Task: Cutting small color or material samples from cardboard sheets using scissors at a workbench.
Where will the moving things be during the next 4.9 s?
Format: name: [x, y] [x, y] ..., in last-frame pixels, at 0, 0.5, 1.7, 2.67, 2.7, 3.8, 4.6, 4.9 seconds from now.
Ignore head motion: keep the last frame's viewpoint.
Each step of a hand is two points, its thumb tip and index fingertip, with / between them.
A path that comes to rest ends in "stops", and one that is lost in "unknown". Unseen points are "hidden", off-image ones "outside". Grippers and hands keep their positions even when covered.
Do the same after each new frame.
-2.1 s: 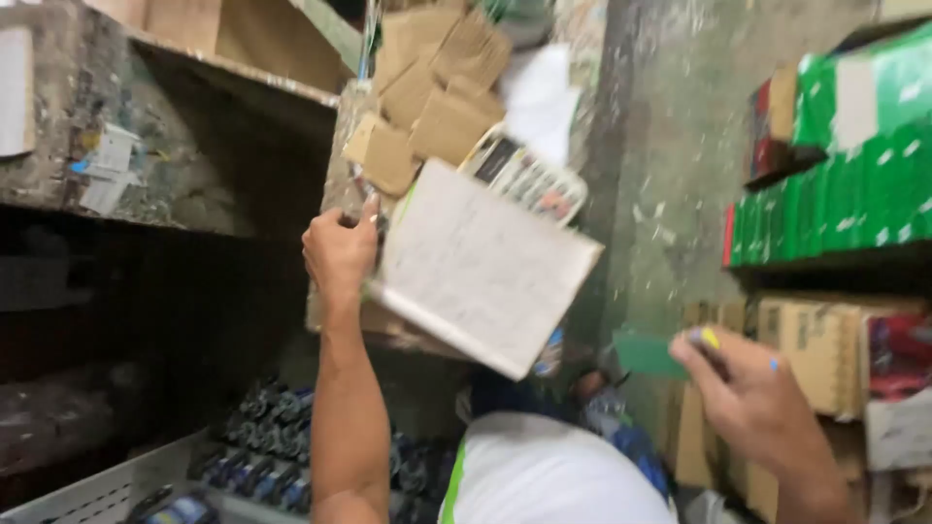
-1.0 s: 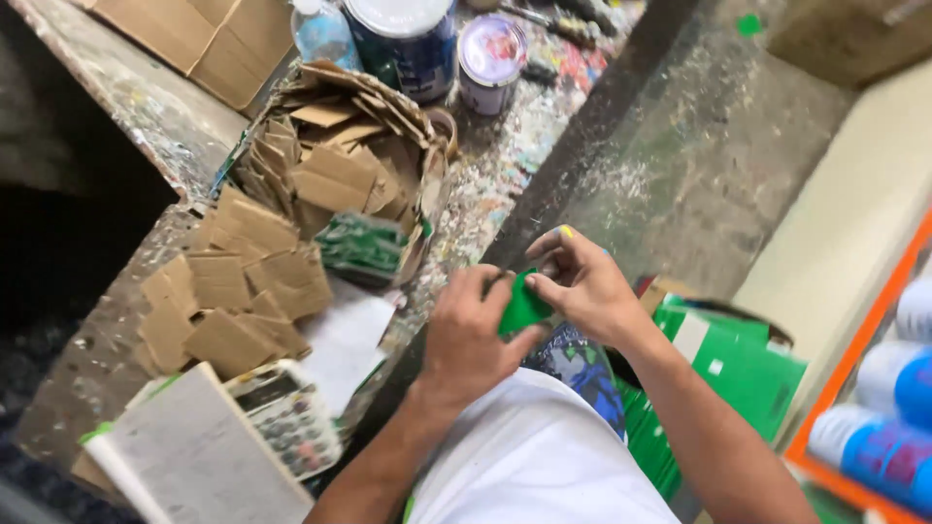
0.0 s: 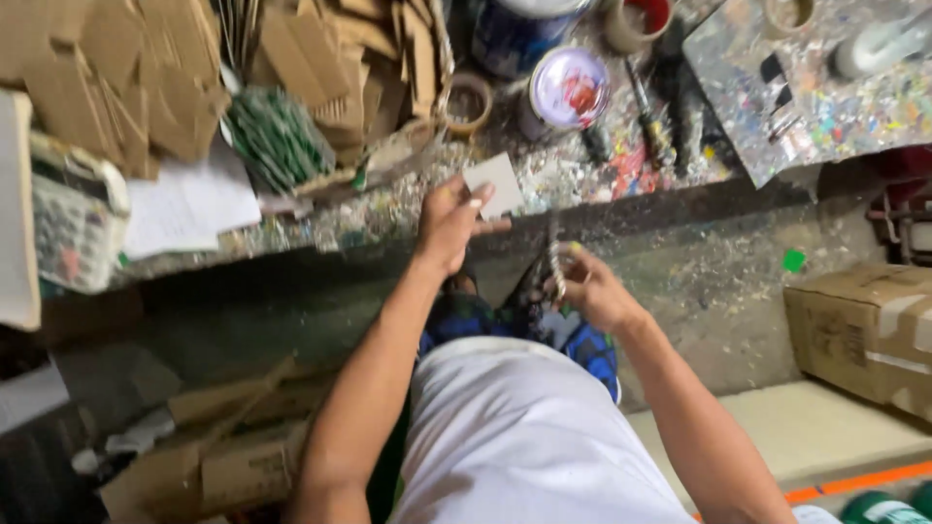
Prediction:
metal scissors: [555, 255] [541, 237] [525, 223] [532, 227] [532, 227] [541, 216] [543, 227] [535, 230]
green and white sample card: [494, 185] [500, 185] [489, 192] [486, 202] [486, 202] [497, 203] [488, 182] [493, 184]
left hand: [492, 185]/[489, 177] [508, 183]/[497, 180] [499, 188]/[489, 185] [500, 197]/[500, 196] [501, 198]/[501, 196] [508, 203]/[509, 196] [488, 177]/[482, 178] [493, 179]/[485, 183]
right hand: [547, 290]/[544, 253] [524, 265]/[537, 253] [498, 242]/[511, 238] [528, 259]/[533, 249] [529, 259]/[534, 248] [525, 241]/[534, 236] [517, 252]/[531, 240] [516, 255]/[533, 252]

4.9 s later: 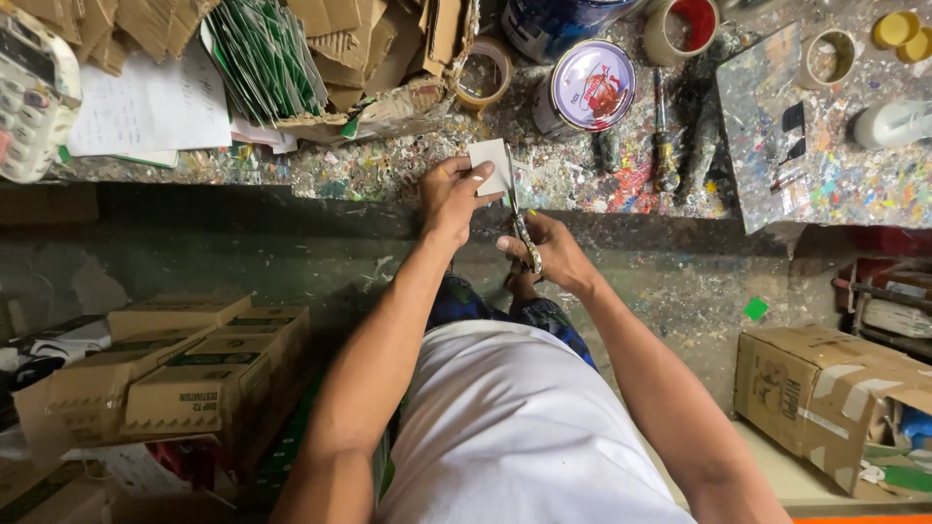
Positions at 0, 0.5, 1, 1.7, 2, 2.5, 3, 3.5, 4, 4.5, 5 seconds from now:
metal scissors: [520, 224] [519, 224] [522, 214] [533, 209] [521, 217] [518, 213] [521, 214] [521, 208] [544, 207] [556, 213] [543, 218]
green and white sample card: [489, 166] [489, 167] [496, 179] [479, 170] [479, 176] [481, 176] [485, 178] [489, 181] [425, 163] [419, 174] [419, 174]
left hand: [491, 161]/[482, 164] [490, 163]/[482, 165] [497, 172]/[488, 174] [482, 168]/[483, 156] [496, 168]/[492, 165] [492, 170]/[492, 164] [497, 170]/[495, 165] [501, 175]/[502, 169] [424, 171]/[411, 142] [261, 84]/[263, 86] [249, 83]/[256, 88]
right hand: [495, 245]/[513, 246] [501, 243]/[511, 237] [496, 234]/[508, 234] [516, 230]/[525, 224] [508, 250]/[519, 245] [504, 244]/[518, 239] [505, 241]/[514, 237] [501, 235]/[511, 229] [525, 230]/[537, 229] [530, 238]/[539, 233] [527, 244]/[536, 240]

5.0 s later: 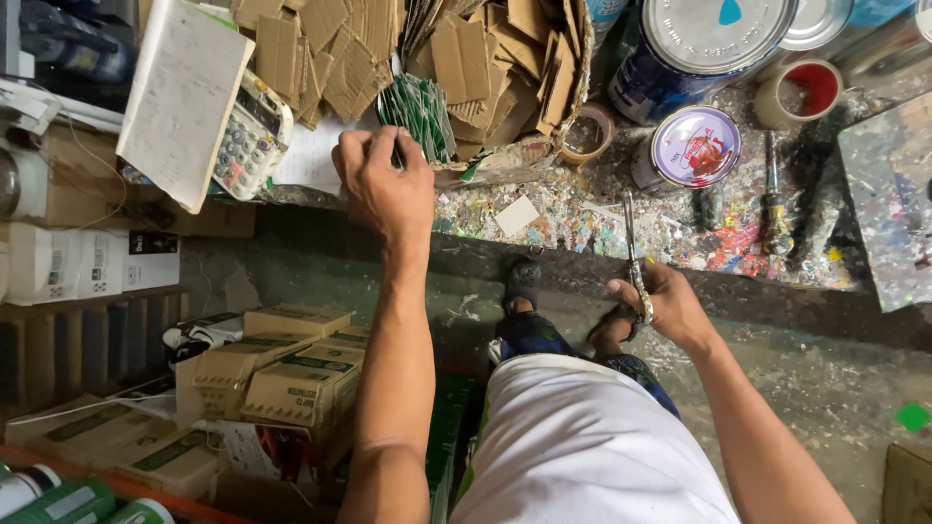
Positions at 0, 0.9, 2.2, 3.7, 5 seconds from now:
metal scissors: [633, 265] [663, 227] [609, 286] [618, 261] [618, 270]
green and white sample card: hidden [561, 206] [575, 224] [592, 224] [583, 231]
green and white sample card: hidden [570, 158] [677, 149] stops
white sample card: hidden [532, 154] [682, 112] stops
left hand: [397, 133]/[401, 137] [525, 187]/[511, 164] [571, 222]/[563, 224] [591, 220]/[581, 223] [596, 224]/[592, 222]
right hand: [615, 289]/[624, 286] [601, 235]/[624, 218] [587, 312]/[601, 312] [587, 276]/[602, 277] [596, 292]/[607, 288]

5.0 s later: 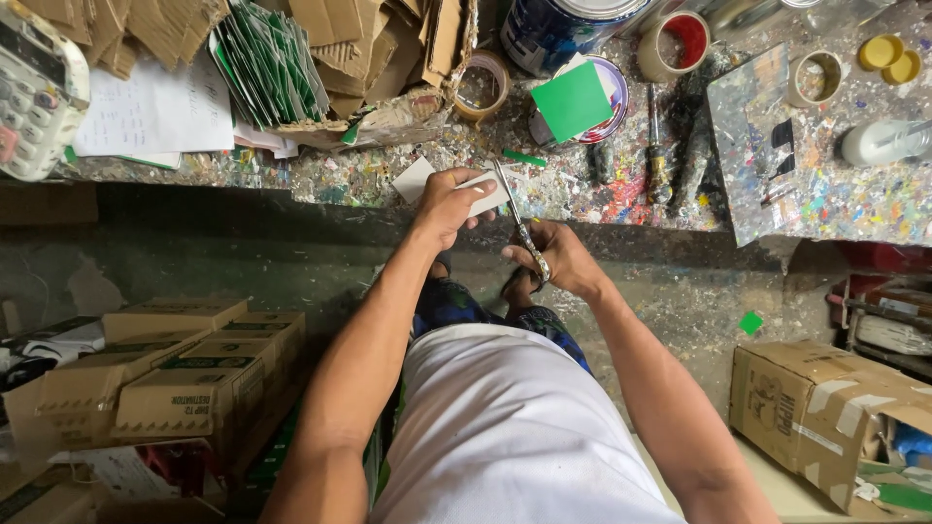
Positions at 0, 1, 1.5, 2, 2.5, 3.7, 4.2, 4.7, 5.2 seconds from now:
metal scissors: [521, 230] [521, 237] [520, 233] [523, 235] [525, 233] [533, 231] [527, 229] [526, 225] [551, 221]
green and white sample card: [485, 192] [478, 176] [483, 181] [487, 180] [493, 183] [484, 186] [489, 195] [494, 202] [402, 178]
left hand: [496, 184]/[493, 182] [489, 183]/[484, 173] [494, 185]/[490, 177] [497, 187]/[492, 178] [502, 189]/[497, 179] [495, 181]/[498, 185] [504, 193]/[507, 195] [508, 199]/[510, 201] [401, 174]/[397, 157]
right hand: [502, 255]/[512, 249] [508, 264]/[517, 257] [505, 260]/[519, 257] [500, 262]/[518, 263] [507, 260]/[521, 260] [523, 259]/[529, 250] [516, 258]/[523, 249] [513, 250]/[525, 245] [538, 247]/[548, 247]

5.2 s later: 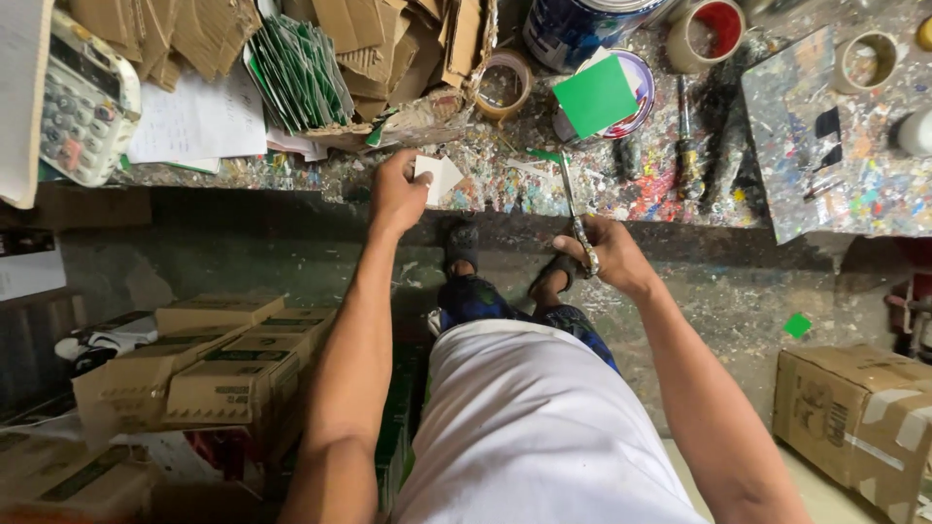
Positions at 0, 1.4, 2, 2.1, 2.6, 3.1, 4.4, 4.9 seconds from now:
metal scissors: [575, 218] [567, 236] [542, 226] [541, 226] [542, 225] [543, 220] [544, 221] [548, 214]
green and white sample card: [594, 98] [504, 145] [519, 164] [520, 164] [521, 166] [522, 175] [505, 183] [512, 181]
left hand: [426, 174]/[423, 156] [495, 153]/[481, 135] [509, 168]/[495, 146] [511, 169]/[495, 147] [507, 169]/[489, 144] [513, 175]/[491, 148] [520, 177]/[514, 170] [524, 183]/[524, 167]
right hand: [561, 245]/[573, 245] [552, 265]/[565, 264] [523, 255]/[540, 252] [521, 254]/[539, 251] [523, 250]/[537, 249] [519, 236]/[531, 237] [523, 247]/[543, 250] [528, 239]/[541, 239]

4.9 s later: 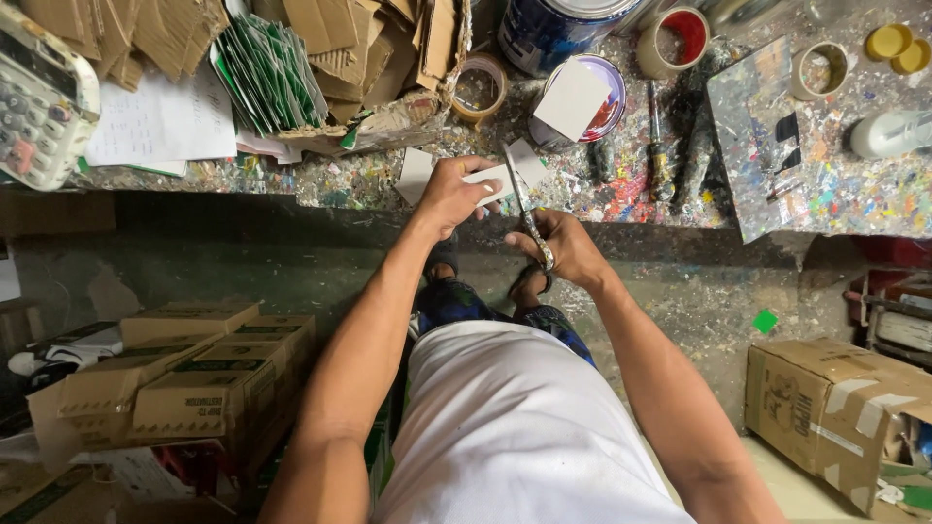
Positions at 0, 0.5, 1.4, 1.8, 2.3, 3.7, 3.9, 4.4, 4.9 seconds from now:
green and white sample card: [489, 183] [482, 184] [484, 174] [485, 174] [494, 185] [479, 187] [479, 188] [484, 192] [434, 176]
left hand: [501, 186]/[501, 169] [493, 192]/[485, 171] [488, 176]/[479, 176] [489, 175]/[480, 177] [499, 187]/[490, 188] [489, 182]/[491, 180] [489, 180]/[491, 178] [495, 184]/[496, 183] [429, 178]/[430, 166]
right hand: [507, 241]/[519, 240] [506, 239]/[516, 236] [500, 252]/[523, 258] [504, 252]/[524, 258] [500, 246]/[515, 248] [501, 253]/[523, 255] [502, 252]/[523, 255] [500, 248]/[513, 248] [517, 246]/[529, 245]

